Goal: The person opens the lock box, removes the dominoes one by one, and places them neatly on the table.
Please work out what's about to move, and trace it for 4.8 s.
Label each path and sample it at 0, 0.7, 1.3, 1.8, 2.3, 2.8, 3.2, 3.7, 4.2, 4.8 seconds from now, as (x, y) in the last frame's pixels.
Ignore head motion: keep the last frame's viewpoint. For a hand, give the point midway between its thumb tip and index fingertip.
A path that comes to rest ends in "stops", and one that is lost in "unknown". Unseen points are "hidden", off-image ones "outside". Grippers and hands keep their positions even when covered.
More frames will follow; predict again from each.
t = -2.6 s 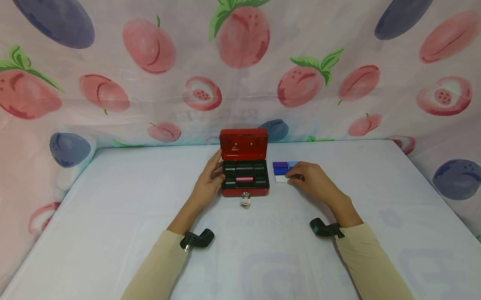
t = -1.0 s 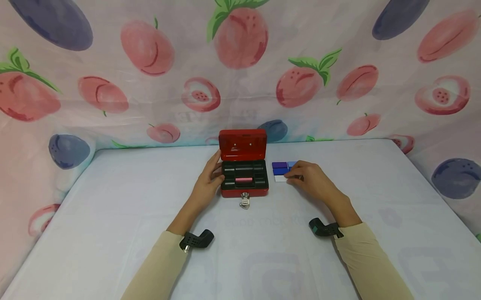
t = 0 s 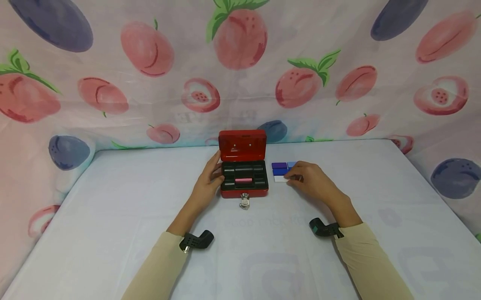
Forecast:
right hand: (287, 181) (280, 174) (254, 175) (248, 182) (248, 183) (248, 183) (249, 183) (249, 183) (249, 182) (249, 178)

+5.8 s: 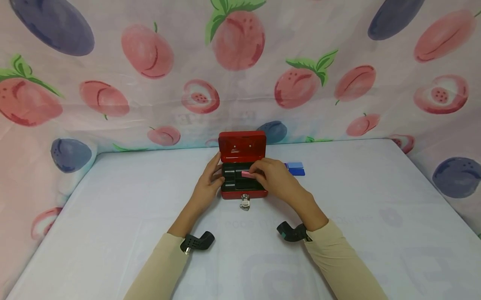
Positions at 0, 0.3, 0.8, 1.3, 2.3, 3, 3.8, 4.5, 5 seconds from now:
pink domino: (249, 174) (248, 174) (248, 174) (249, 174) (266, 166) (291, 167) (299, 174) (298, 178) (297, 178)
right hand: (252, 176) (253, 175) (254, 176) (255, 176) (271, 166) (295, 168) (304, 173) (303, 176) (302, 176)

